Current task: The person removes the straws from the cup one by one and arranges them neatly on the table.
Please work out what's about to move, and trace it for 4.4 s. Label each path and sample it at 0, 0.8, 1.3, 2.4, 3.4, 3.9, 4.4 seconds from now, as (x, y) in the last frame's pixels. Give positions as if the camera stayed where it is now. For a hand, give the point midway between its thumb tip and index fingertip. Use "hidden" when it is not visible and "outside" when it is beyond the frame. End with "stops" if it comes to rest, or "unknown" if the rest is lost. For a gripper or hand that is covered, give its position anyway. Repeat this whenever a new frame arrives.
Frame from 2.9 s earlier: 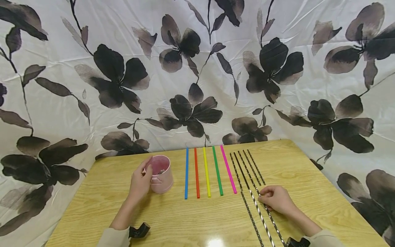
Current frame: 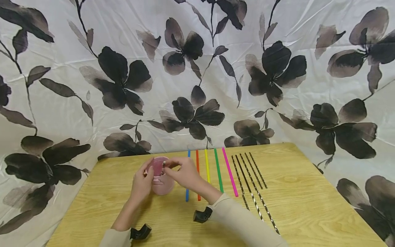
black patterned paper straw: (162, 173) (210, 158) (247, 167) (273, 213) (276, 219) stops
right hand: (159, 166) (197, 140) (235, 147) (256, 188) (258, 197) stops

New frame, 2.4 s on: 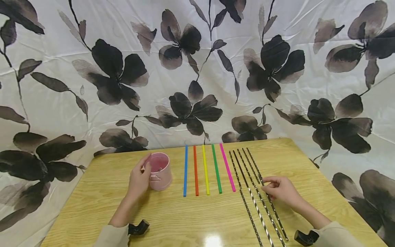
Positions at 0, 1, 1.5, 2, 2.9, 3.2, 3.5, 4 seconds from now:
right hand: (254, 184) (256, 193) (256, 192) (257, 193) (214, 163) (183, 157) (165, 161) (154, 169)

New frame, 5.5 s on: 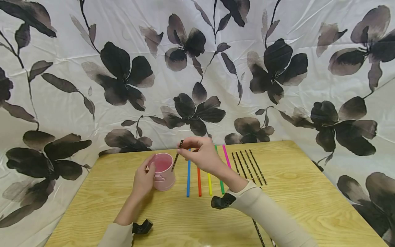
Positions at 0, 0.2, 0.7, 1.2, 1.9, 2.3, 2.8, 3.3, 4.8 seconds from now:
black dotted paper straw: (177, 156) (192, 154) (232, 155) (257, 165) (279, 188) (284, 200) (285, 211) stops
right hand: (173, 150) (187, 143) (223, 137) (246, 145) (265, 165) (267, 177) (266, 188) (265, 191) (265, 192)

